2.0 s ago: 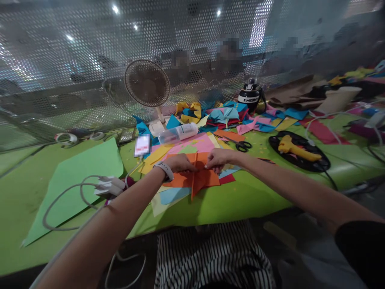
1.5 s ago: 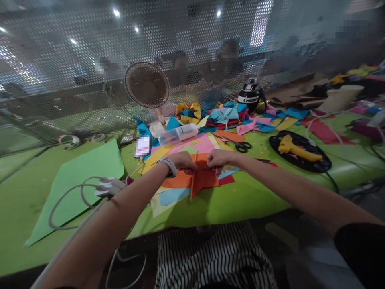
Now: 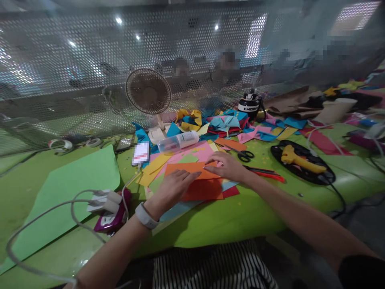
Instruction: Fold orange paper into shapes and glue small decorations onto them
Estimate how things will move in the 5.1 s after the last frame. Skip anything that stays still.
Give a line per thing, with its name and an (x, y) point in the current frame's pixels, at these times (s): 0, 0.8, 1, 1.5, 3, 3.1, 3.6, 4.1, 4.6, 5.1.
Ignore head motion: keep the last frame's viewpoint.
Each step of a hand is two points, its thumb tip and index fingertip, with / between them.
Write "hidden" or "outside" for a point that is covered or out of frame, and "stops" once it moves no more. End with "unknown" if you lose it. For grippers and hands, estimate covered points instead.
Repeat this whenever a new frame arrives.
folded orange paper shape: (202, 180) (205, 185) (205, 186) (203, 187) (198, 191) stops
left hand: (191, 183)/(201, 175) (196, 192)/(203, 181) (195, 190)/(202, 184) (196, 189)/(199, 190) (194, 188)/(195, 187) stops
right hand: (206, 168)/(207, 166) (206, 177)/(200, 171) (205, 178)/(199, 172) (206, 181)/(204, 181) (200, 187)/(201, 187) stops

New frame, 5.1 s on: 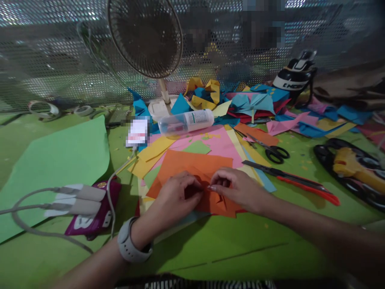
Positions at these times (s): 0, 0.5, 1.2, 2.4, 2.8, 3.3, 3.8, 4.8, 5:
left hand: (199, 194)/(204, 193) (197, 191)/(203, 186) (199, 194)/(205, 190) (203, 192)/(207, 195) (202, 192)/(205, 193) (200, 190)/(205, 180) (200, 191)/(206, 184) stops
right hand: (211, 188)/(213, 190) (210, 190)/(212, 191) (209, 190)/(211, 190) (217, 184)/(208, 184) (215, 189)/(209, 186) (214, 190)/(209, 186) (213, 190)/(208, 186) (215, 190)/(206, 182) (216, 190)/(207, 183)

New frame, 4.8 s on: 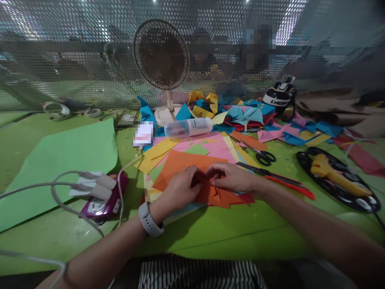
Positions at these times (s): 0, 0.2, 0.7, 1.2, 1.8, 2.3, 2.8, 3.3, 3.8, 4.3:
folded orange paper shape: (207, 185) (207, 185) (206, 186) (208, 185) (208, 183) (206, 182) (206, 179) (208, 176) (209, 179) (214, 167)
left hand: (198, 186)/(203, 179) (198, 185)/(203, 179) (197, 186)/(203, 179) (202, 186)/(205, 179) (204, 186)/(204, 179) (203, 191)/(209, 173) (199, 191)/(206, 161) (201, 170)/(200, 160) (203, 168)/(204, 162) (215, 163)/(215, 166)
right hand: (212, 184)/(205, 178) (213, 184)/(205, 178) (216, 185)/(205, 179) (214, 186)/(205, 179) (215, 186)/(205, 180) (215, 187)/(206, 180) (213, 187)/(206, 180) (220, 170)/(219, 171) (227, 188)/(226, 187) (221, 173)/(221, 173)

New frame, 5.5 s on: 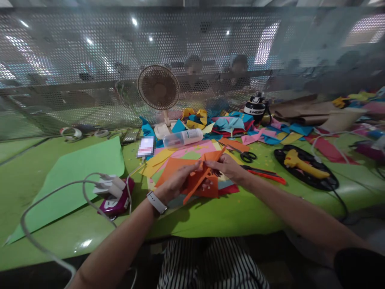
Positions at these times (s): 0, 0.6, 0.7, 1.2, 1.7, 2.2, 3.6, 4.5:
folded orange paper shape: (203, 171) (203, 167) (203, 165) (208, 157) (198, 162) (196, 166) (193, 170) (195, 173)
left hand: (203, 167)/(208, 174) (197, 161)/(198, 166) (191, 158)/(193, 160) (202, 172)/(205, 162) (191, 158)/(194, 162) (193, 162)/(195, 165) (186, 161)/(188, 164) (198, 167)/(195, 176)
right hand: (205, 164)/(211, 172) (208, 157)/(210, 162) (211, 153)/(214, 160) (216, 149)/(217, 155) (219, 149)/(210, 162) (204, 164)/(204, 171) (205, 173)/(204, 171) (207, 181)/(199, 179)

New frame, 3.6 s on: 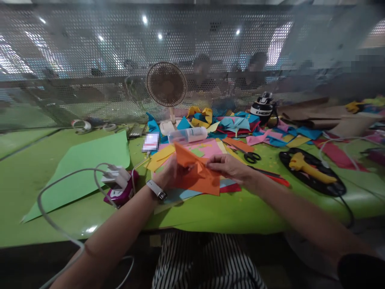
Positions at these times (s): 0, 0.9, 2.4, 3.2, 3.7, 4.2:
folded orange paper shape: (196, 166) (198, 169) (203, 175) stops
left hand: (190, 157)/(191, 160) (201, 164)/(198, 172) unknown
right hand: (207, 169)/(207, 167) (209, 177)/(201, 175) (214, 185)/(210, 186) (212, 184)/(210, 185) (210, 183)/(210, 184) (210, 180)/(210, 182)

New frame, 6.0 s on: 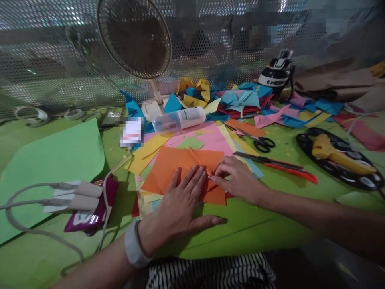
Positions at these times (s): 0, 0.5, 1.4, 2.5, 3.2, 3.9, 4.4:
left hand: (219, 225)/(213, 175) (219, 221)/(213, 175) (221, 219)/(212, 179) (220, 219)/(214, 182) (220, 218)/(216, 182) (219, 218)/(216, 183) (220, 218)/(215, 185)
right hand: (211, 178)/(218, 180) (214, 176)/(218, 179) (211, 176)/(218, 179) (210, 173)/(217, 176) (209, 173)/(217, 177) (209, 173)/(216, 175) (209, 171)/(216, 172)

